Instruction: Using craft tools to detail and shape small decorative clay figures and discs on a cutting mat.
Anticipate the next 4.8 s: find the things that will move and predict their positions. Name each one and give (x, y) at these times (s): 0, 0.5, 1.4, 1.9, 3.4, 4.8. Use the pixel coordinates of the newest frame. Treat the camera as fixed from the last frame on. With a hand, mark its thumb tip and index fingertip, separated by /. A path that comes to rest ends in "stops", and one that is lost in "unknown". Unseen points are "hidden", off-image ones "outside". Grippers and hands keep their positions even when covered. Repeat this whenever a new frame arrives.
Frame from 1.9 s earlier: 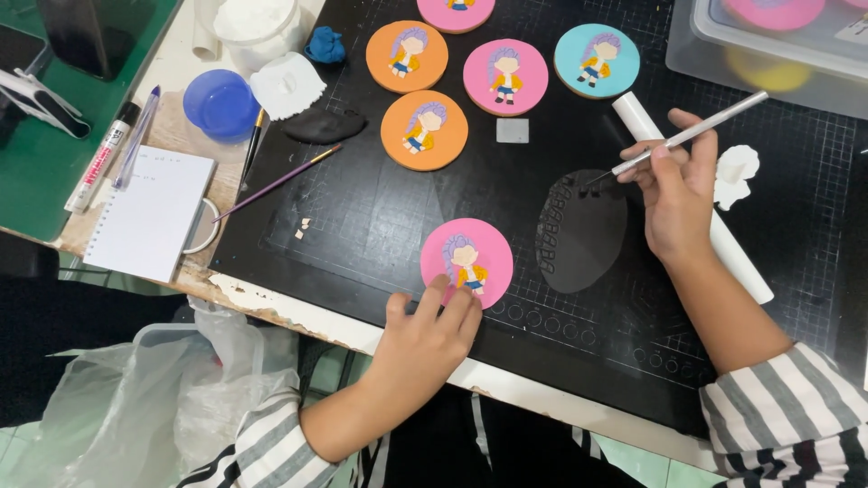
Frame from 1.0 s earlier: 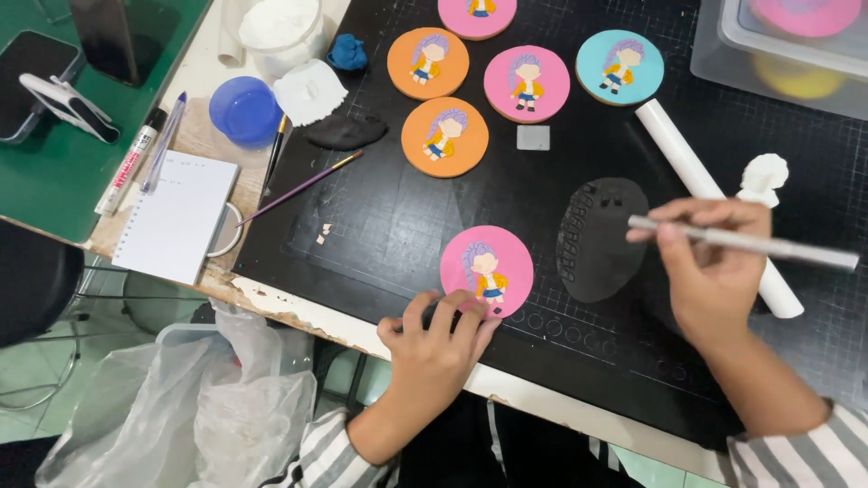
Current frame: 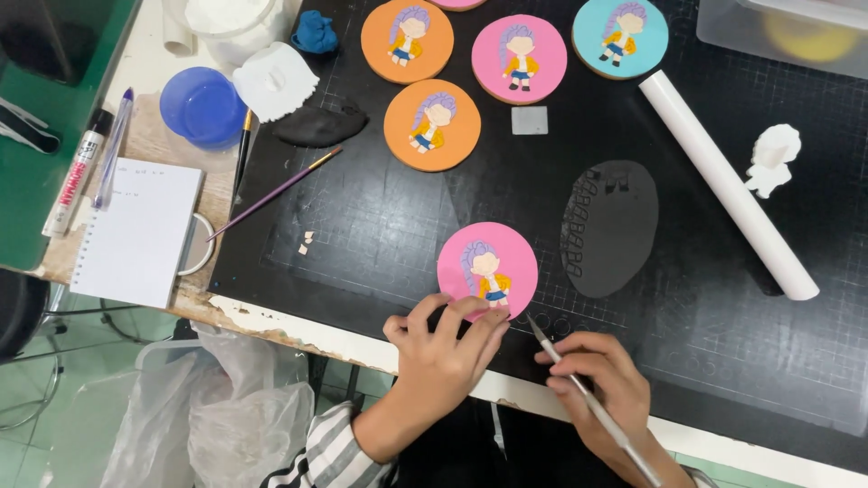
silver craft knife: (597, 408) (544, 410) (535, 407) (561, 411) (621, 312) (618, 307)
left hand: (506, 313)/(499, 313) (505, 315)/(500, 310) (504, 313)/(502, 310) (503, 314)/(502, 308) (514, 346)/(486, 351) (512, 346)/(487, 356)
right hand: (554, 379)/(552, 369) (518, 366)/(529, 380) (514, 364)/(524, 374) (529, 366)/(541, 375) (586, 314)/(589, 287) (584, 305)/(590, 285)

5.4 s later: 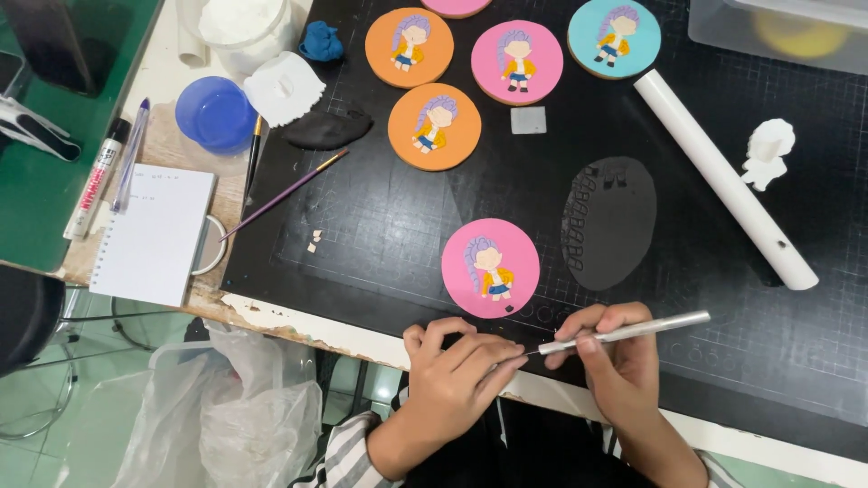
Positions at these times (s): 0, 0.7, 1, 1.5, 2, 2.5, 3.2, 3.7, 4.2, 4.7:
silver craft knife: (620, 333) (599, 368) (597, 368) (595, 370) (596, 370) (595, 375) (591, 373) (599, 376) (598, 393) (545, 360)
left hand: (521, 350)/(516, 349) (510, 353)/(485, 354) (510, 353)/(485, 355) (510, 356)/(483, 358) (510, 355)/(484, 359) (512, 353)/(487, 358) (515, 354)/(490, 359) (513, 349)/(490, 359) (496, 347)/(482, 345) (496, 343)/(485, 338)
right hand: (586, 339)/(599, 331) (557, 347)/(580, 368) (554, 346)/(578, 365) (552, 348)/(574, 367) (555, 350)/(574, 366) (553, 353)/(571, 367) (546, 349)/(566, 363) (559, 351)/(575, 365) (589, 406)/(568, 363) (512, 396)/(531, 353)

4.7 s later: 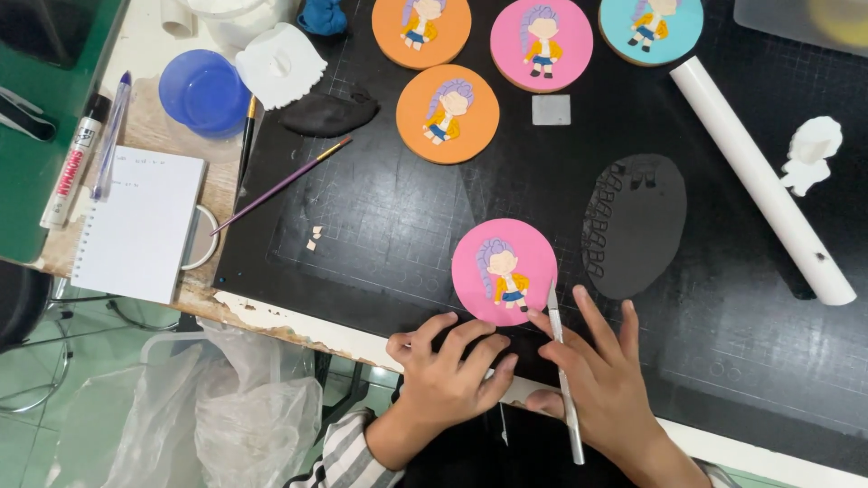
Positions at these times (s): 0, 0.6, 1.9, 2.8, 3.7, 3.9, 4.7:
silver craft knife: (564, 369) (558, 367) (566, 365) (661, 341) (633, 350) (635, 351) (661, 362)
left hand: (512, 349)/(499, 342) (512, 349)/(499, 341) (522, 338)/(519, 306) (529, 332)/(500, 280) (529, 333)/(515, 307) (530, 333)/(518, 306) (534, 343)/(513, 314)
right hand: (528, 407)/(548, 360) (518, 399)/(541, 351) (531, 386)/(547, 350) (599, 328)/(632, 324) (575, 333)/(607, 336) (577, 332)/(610, 334) (598, 349)/(636, 342)

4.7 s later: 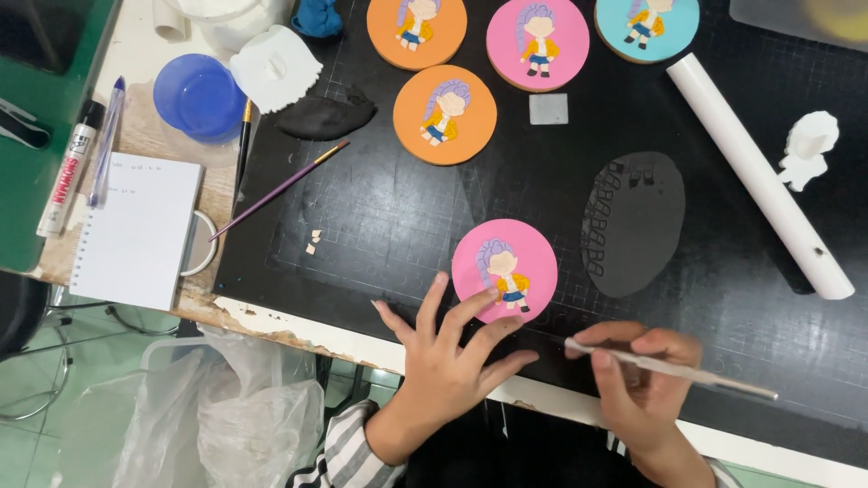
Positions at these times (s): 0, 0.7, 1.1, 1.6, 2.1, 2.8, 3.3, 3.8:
silver craft knife: (667, 367) (572, 384) (569, 383) (791, 174) (739, 165) (728, 177) (728, 181) (725, 186)
left hand: (539, 350)/(517, 321) (473, 375)/(443, 368) (416, 330)/(413, 352) (420, 338)/(415, 359) (414, 316)/(403, 345) (414, 315)/(405, 319) stops
right hand: (603, 355)/(642, 348) (549, 372)/(548, 360) (539, 376)/(546, 356) (738, 170)/(720, 174) (667, 171)/(692, 159) (660, 178)/(685, 167) stops

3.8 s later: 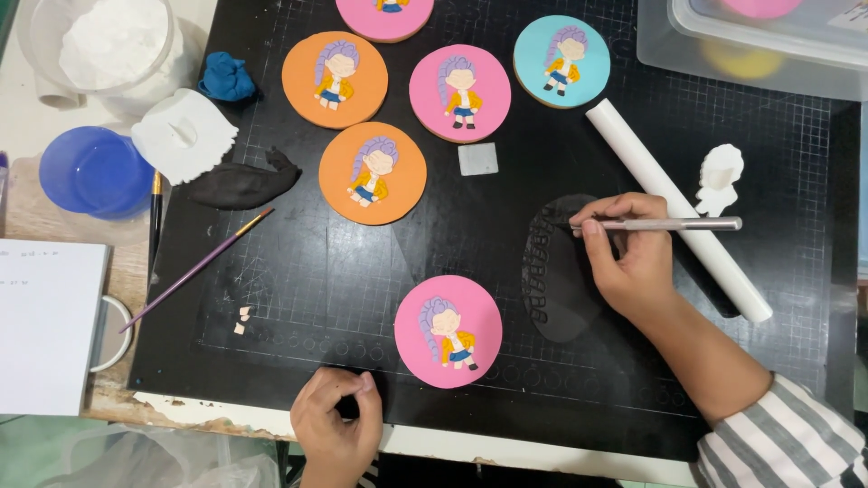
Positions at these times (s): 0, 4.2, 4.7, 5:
silver craft knife: (651, 225) (628, 253) (625, 258) (624, 261)
right hand: (589, 221)/(614, 213) (598, 241)/(596, 204) (594, 245)/(591, 208) (594, 246)/(589, 210)

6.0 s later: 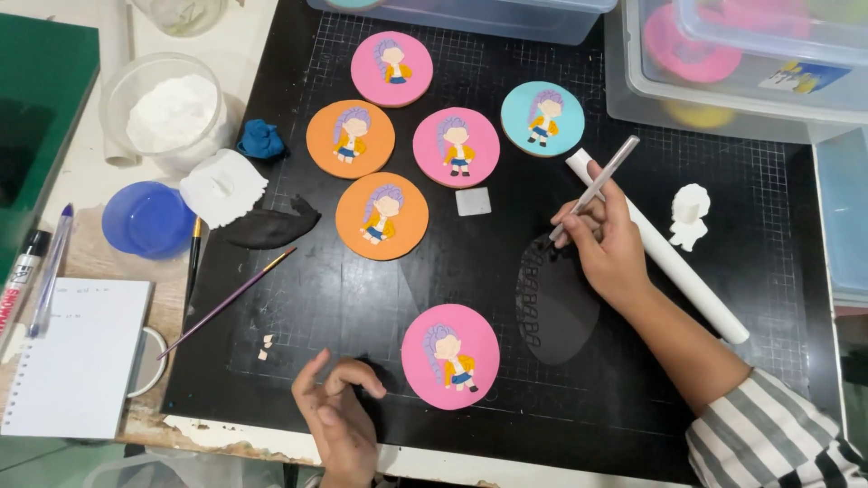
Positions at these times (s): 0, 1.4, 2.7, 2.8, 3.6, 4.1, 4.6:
silver craft knife: (593, 190) (608, 203) (636, 257) (639, 256) (635, 244) (629, 242) (623, 243)
left hand: (324, 408)/(326, 353) (327, 412)/(331, 359) (344, 407)/(347, 354) (344, 407)/(346, 354) (486, 388)/(498, 360) (517, 309)/(537, 287) (511, 308)/(534, 284)
right hand: (569, 218)/(591, 163) (575, 227)/(601, 186) (594, 254)/(619, 252) (596, 255)/(621, 251) (596, 246)/(615, 241) (596, 245)/(612, 235) (594, 246)/(609, 234)

